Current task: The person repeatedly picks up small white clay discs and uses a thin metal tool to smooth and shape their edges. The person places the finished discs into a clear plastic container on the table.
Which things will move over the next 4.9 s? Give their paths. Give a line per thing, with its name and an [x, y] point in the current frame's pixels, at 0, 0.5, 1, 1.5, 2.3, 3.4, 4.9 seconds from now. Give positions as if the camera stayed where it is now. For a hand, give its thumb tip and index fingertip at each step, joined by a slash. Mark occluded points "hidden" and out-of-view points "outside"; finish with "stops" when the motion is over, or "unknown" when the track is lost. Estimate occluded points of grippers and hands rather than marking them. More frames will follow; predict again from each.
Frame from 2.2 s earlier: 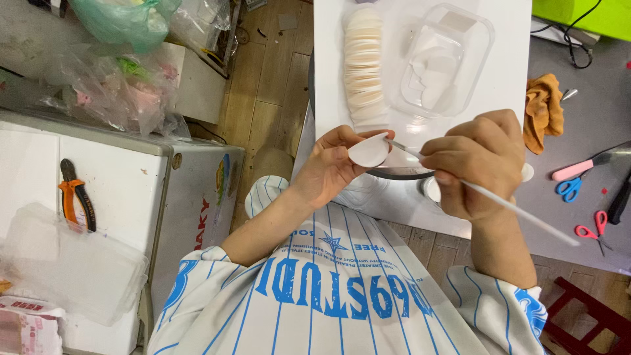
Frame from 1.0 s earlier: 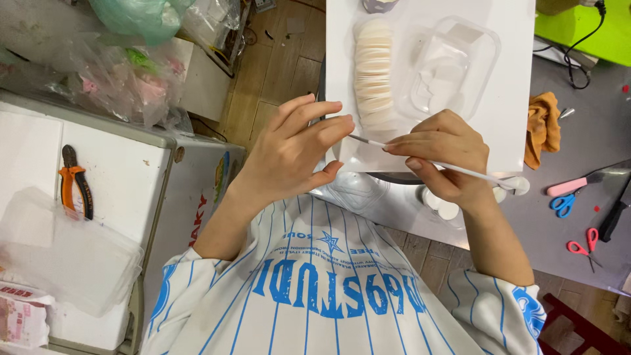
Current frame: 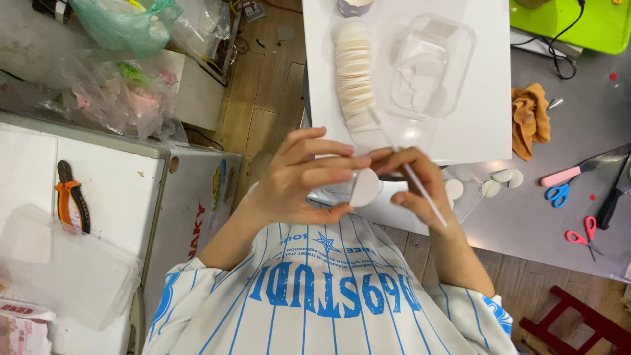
thin white-handled brush: [409, 170] [432, 197] [487, 204] [499, 206] [479, 177] [478, 173] [462, 168]
folded white half-round piece: [364, 187] [396, 197] [437, 187] [445, 186] [427, 155] [421, 150] [417, 152]
left hand: [352, 201]/[344, 173] [393, 203]/[405, 197] [437, 77]/[440, 75] [454, 83]/[454, 79] [444, 141]/[441, 137] [426, 143]/[419, 144] [427, 155]/[415, 128]
right hand: [397, 191]/[397, 170] [409, 206]/[414, 196] [453, 194]/[469, 199] [465, 193]/[484, 202] [444, 166]/[461, 174] [439, 157]/[457, 166] [428, 161]/[439, 161]

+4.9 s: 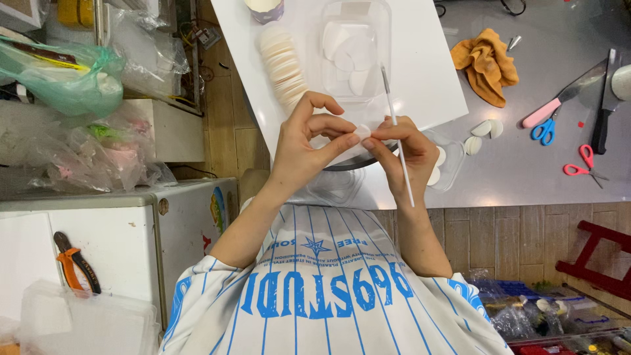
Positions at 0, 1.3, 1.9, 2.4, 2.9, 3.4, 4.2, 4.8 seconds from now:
thin white-handled brush: [397, 137] [429, 123] [384, 159] [400, 156] [399, 156] [401, 160] [428, 163] [436, 155]
folded white half-round piece: [362, 132] [399, 115] stops
layered white folded-disc piece: hidden hidden [349, 158] [372, 157] [372, 156] [371, 156] [391, 152] [392, 146]
left hand: [355, 136]/[336, 113] [311, 140]/[308, 132] [344, 151]/[344, 138] [357, 152]/[373, 143] [361, 152]/[371, 144] [364, 158]/[359, 149] [358, 55]/[362, 37] [373, 136]/[382, 118]
right hand: [364, 140]/[373, 137] [406, 114]/[411, 112] [363, 152]/[361, 141] [389, 148]/[379, 138] [388, 145]/[376, 137] [387, 150]/[380, 140] [401, 157]/[410, 155] [405, 148]/[414, 149]

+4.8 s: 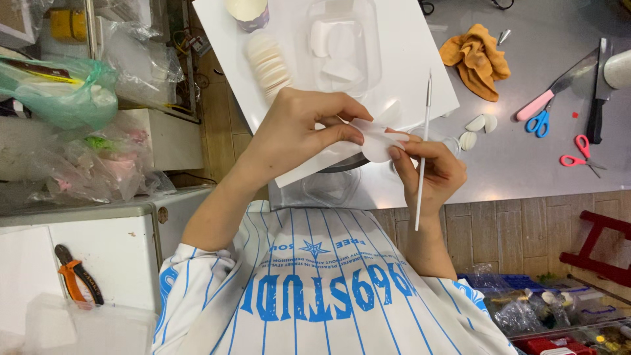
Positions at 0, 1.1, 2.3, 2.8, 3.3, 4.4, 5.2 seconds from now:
thin white-handled brush: [424, 151] [393, 161] [390, 165] [401, 152] [387, 155] [386, 168] outside
layered white folded-disc piece: [380, 144] [356, 139] [355, 176] [354, 160] [353, 168] [345, 172] [251, 160]
left hand: [359, 135]/[367, 117] [353, 135]/[364, 97] [338, 159]/[354, 155] [348, 162]/[345, 144] [343, 170]/[339, 160] [328, 195]/[328, 163] [230, 175]/[244, 158]
right hand: [393, 146]/[403, 146] [366, 157]/[369, 146] [391, 191]/[374, 182] [365, 165]/[377, 156] [357, 169]/[363, 162] [335, 188]/[351, 179] outside

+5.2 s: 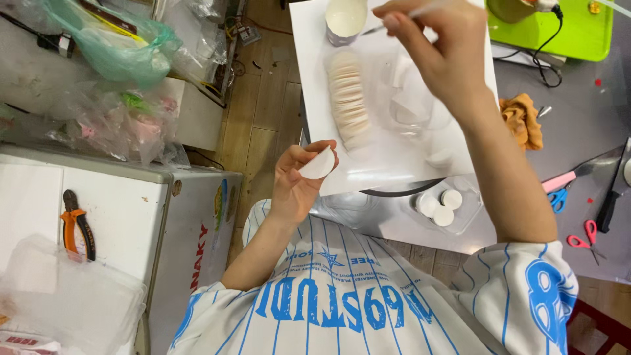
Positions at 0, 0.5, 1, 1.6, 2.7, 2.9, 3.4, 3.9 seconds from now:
thin white-handled brush: [412, 15] [361, 0] [463, 187] [536, 230] [453, 217] [449, 213] [444, 213] [440, 206]
folded white half-round piece: [440, 158] [440, 158] [440, 158] [440, 158] [409, 208] [406, 209] hidden hidden
layered white folded-disc piece: [318, 164] [311, 157] [356, 170] [369, 179] [418, 193] [416, 194] [415, 195] [405, 197]
left hand: [297, 173]/[311, 160] [286, 166]/[298, 158] [326, 168]/[344, 164] [343, 170]/[363, 171] [398, 202]/[406, 186] [397, 208]/[405, 188] [396, 217]/[401, 192] [396, 196]/[401, 189]
right hand: [398, 17]/[392, 10] outside/[358, 1] [442, 206]/[412, 180] [508, 212]/[477, 186] [428, 209]/[428, 205] [425, 209]/[426, 207] [420, 208]/[423, 211] [406, 203]/[415, 204]

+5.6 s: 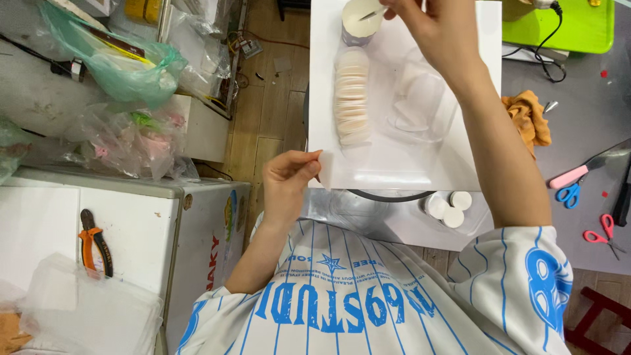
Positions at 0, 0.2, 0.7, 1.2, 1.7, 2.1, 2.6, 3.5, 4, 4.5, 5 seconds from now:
thin white-handled brush: hidden [448, 151] [446, 209] [420, 195] [463, 219] [474, 221] [499, 199] [501, 203] [473, 193] [466, 188] [463, 197]
layered white folded-disc piece: [324, 169] [323, 164] [349, 175] [388, 216] [427, 216] [434, 215] [448, 180] [444, 189] [432, 182] [434, 190] [433, 209]
left hand: [317, 163]/[317, 155] [314, 155]/[318, 147] [341, 166]/[346, 156] [381, 202]/[386, 194] [414, 105]/[413, 97] [437, 82]/[428, 83] [440, 179]/[443, 176] [438, 185]/[438, 170] [443, 191]/[445, 175] [442, 211]/[448, 177] [427, 195]/[439, 187]

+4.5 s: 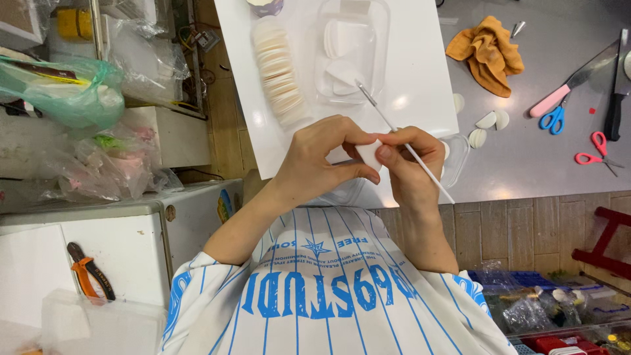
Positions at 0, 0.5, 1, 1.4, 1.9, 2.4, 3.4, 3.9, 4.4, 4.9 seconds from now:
thin white-handled brush: [405, 143] [404, 154] [420, 144] [402, 154] [400, 158] [377, 192] [326, 240] [407, 211] [510, 112] [539, 115]
layered white folded-disc piece: [370, 155] [371, 175] [374, 161] [372, 167] [366, 170] [337, 209] [276, 255] [362, 191] [483, 104] hidden
left hand: [378, 175]/[373, 138] [355, 162]/[365, 152] [376, 180]/[377, 133] [367, 201]/[375, 144] [355, 195]/[365, 147] [331, 254]/[330, 205] [287, 264]/[245, 231] [370, 216]/[347, 162] [352, 190]/[340, 162] [289, 135]/[281, 120]
right hand: [380, 148]/[383, 141] [379, 166]/[382, 156] [394, 184]/[397, 143] [389, 185]/[396, 167] [377, 186]/[391, 171] [353, 220]/[368, 199] [304, 266]/[317, 250] [378, 224]/[394, 219] [481, 100]/[498, 104] [534, 91]/[523, 102]

